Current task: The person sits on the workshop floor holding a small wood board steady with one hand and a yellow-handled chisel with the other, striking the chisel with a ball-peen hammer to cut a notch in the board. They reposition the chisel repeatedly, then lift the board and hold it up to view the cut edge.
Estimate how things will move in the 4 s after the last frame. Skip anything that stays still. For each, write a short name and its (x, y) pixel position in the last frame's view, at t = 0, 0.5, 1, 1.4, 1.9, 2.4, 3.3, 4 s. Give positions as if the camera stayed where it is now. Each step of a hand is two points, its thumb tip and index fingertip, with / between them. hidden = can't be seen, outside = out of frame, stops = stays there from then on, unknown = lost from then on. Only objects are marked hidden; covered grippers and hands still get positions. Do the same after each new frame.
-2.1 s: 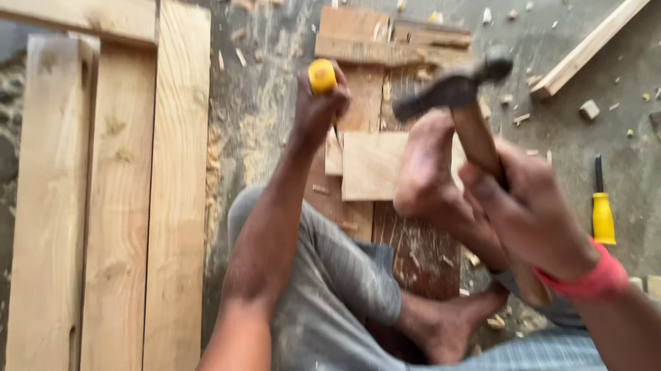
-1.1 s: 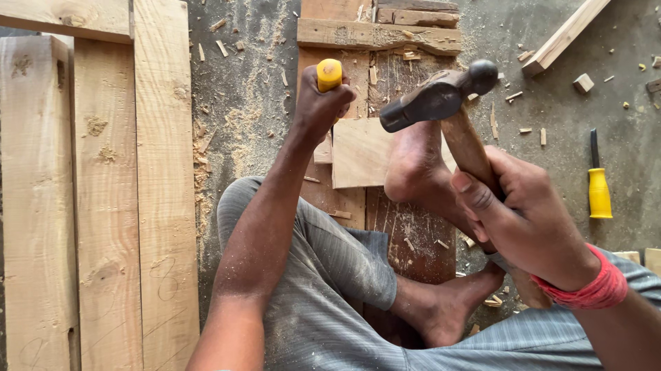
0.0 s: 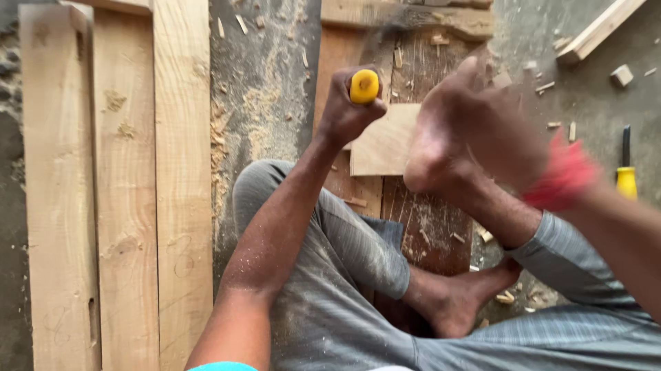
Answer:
ball-peen hammer: (413, 57) (411, 71) (418, 95) (467, 136) (489, 78) (440, 50) (416, 101) (466, 151)
yellow-handled wide chisel: (362, 95) (362, 92) (353, 82) (350, 71) (349, 101) (357, 101) (357, 104) (356, 91)
left hand: (379, 102)/(373, 100) (379, 102)/(372, 97) (373, 89)/(369, 84) (374, 80)/(368, 75) (370, 110)/(364, 109) (376, 112)/(370, 109) (379, 113)/(374, 110) (380, 100)/(374, 98)
right hand: (418, 114)/(433, 85) (415, 107)/(421, 92) (425, 126)/(445, 127) (459, 163)/(466, 157) (474, 130)/(480, 140) (433, 99)/(443, 94) (450, 114)/(464, 110) (461, 183)/(484, 188)

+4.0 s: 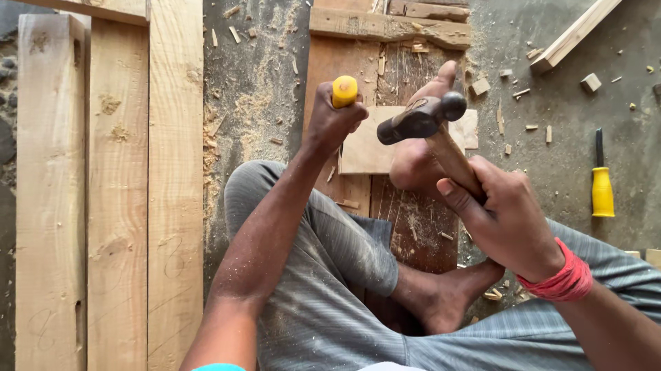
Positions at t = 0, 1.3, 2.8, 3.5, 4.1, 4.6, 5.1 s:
ball-peen hammer: (447, 155) (555, 56) (478, 117) (576, 128) (459, 103) (424, 118) (418, 129)
yellow-handled wide chisel: (344, 101) (360, 110) (343, 119) (350, 122) (356, 118) (358, 116) (362, 112)
left hand: (366, 110)/(360, 108) (377, 124)/(372, 119) (363, 133)/(357, 131) (366, 136)/(361, 134) (370, 132)/(368, 130) (373, 130)/(370, 127) (381, 127)/(376, 122)
right hand: (444, 185)/(466, 190) (472, 116)/(473, 100) (464, 160)/(477, 172) (511, 118)/(508, 116) (423, 140)/(426, 137) (421, 143)/(433, 146) (416, 152)/(429, 150)

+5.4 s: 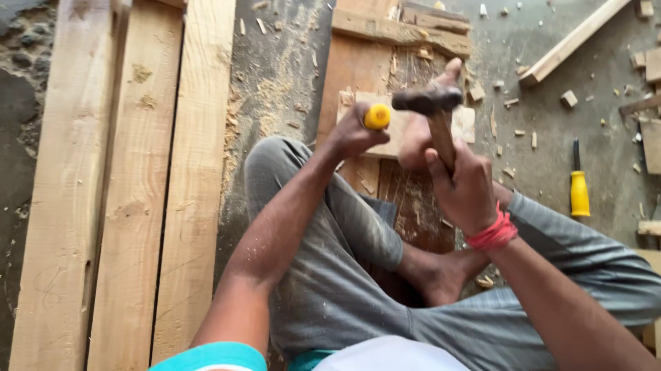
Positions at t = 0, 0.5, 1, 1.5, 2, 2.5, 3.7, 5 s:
ball-peen hammer: (441, 134) (465, 139) (471, 170) (479, 147) (473, 71) (519, 66) (455, 103) (435, 111)
yellow-handled wide chisel: (375, 118) (394, 115) (362, 97) (377, 100) (382, 103) (384, 102) (390, 103) (389, 104)
left hand: (388, 137)/(381, 134) (407, 123)/(405, 119) (386, 102)/(377, 102) (398, 112)/(393, 110) (399, 123)/(391, 116) (402, 122)/(397, 114) stops
right hand: (426, 153)/(439, 157) (446, 162)/(453, 176) (459, 181)/(456, 179) (473, 160)/(468, 166) (453, 96)/(457, 98) (470, 93)/(474, 106) (436, 111)/(449, 118) (425, 113)/(441, 118)

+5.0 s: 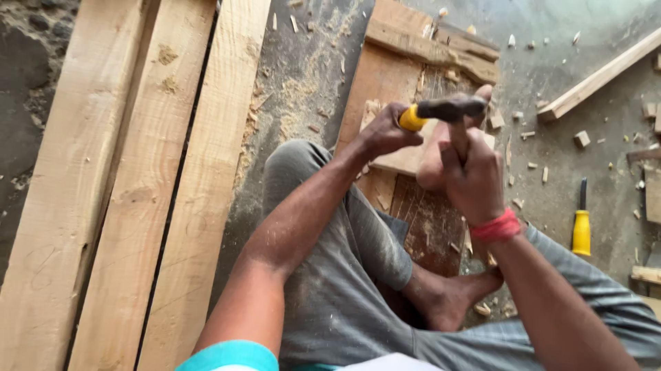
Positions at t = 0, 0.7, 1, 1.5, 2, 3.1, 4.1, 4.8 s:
ball-peen hammer: (459, 136) (463, 129) (461, 140) (460, 150) (455, 157) (470, 158) (435, 133) (434, 207)
yellow-handled wide chisel: (409, 121) (404, 123) (396, 126) (377, 116) (380, 123) (374, 123) (377, 128) (339, 99)
left hand: (423, 141)/(420, 133) (414, 145)/(409, 138) (406, 145)/(401, 140) (394, 136)/(391, 130) (391, 140)/(391, 136) (386, 138)/(385, 133) (387, 144)/(385, 142) (357, 111)/(349, 106)
right hand: (449, 136)/(462, 143) (444, 137)/(457, 144) (435, 141)/(450, 150) (433, 149)/(447, 160) (432, 157)/(448, 169) (446, 159)/(460, 170) (412, 139)/(422, 145) (418, 209)/(423, 214)

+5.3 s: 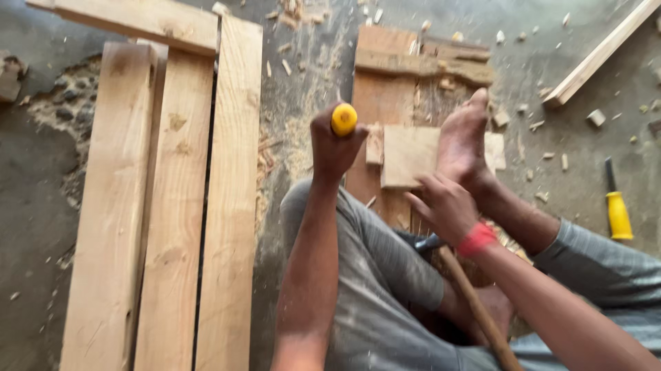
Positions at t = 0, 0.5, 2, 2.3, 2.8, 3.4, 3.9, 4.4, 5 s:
ball-peen hammer: (460, 281) (460, 281) (365, 69) (360, 85) (350, 60) (348, 69) (329, 84) (349, 108) (355, 94)
yellow-handled wide chisel: (343, 126) (341, 127) (349, 144) (337, 146) (357, 121) (334, 131) (343, 146) (330, 152) (345, 144)
left hand: (362, 125)/(349, 125) (355, 119)/(343, 119) (347, 133)/(341, 128) (349, 120)/(348, 119) (358, 105)/(355, 105) (336, 117)/(325, 114) (343, 134)/(335, 130) (343, 138)/(336, 135) (352, 125)/(341, 114)
right hand: (410, 198)/(419, 182) (365, 170)/(371, 134) (362, 99)/(364, 83) (319, 119)/(314, 112) (311, 76)/(306, 75) (341, 86)/(334, 80) (324, 97)/(317, 88) (318, 123)/(313, 120) (324, 112)/(320, 111)

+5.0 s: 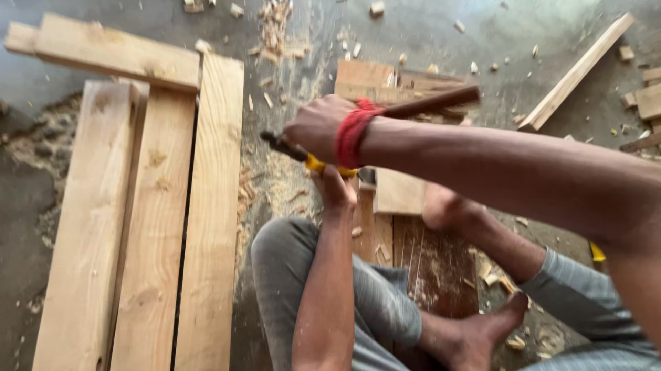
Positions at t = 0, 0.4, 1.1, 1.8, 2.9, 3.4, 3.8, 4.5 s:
ball-peen hammer: (336, 124) (394, 111) (499, 126) (415, 288) (439, 302) stops
yellow-handled wide chisel: (330, 168) (338, 146) (367, 153) (307, 163) (346, 158) (354, 164) (354, 161) (348, 131)
small pale wood board: (419, 191) (419, 191) (419, 191) (419, 191) (425, 171) (440, 148) (431, 136) (424, 191)
left hand: (337, 150)/(326, 140) (359, 140)/(354, 131) (387, 159)/(384, 155) (333, 167)/(326, 156) (360, 166)/(364, 152) (377, 180)/(377, 163) (375, 173)/(377, 156) (375, 123)/(370, 122)
right hand: (308, 140)/(304, 138) (389, 136)/(379, 107) (438, 146)/(443, 113) (401, 296)/(399, 285) (407, 186)/(396, 165) (434, 160)/(423, 147) (404, 134)/(392, 119) (396, 175)/(400, 157)

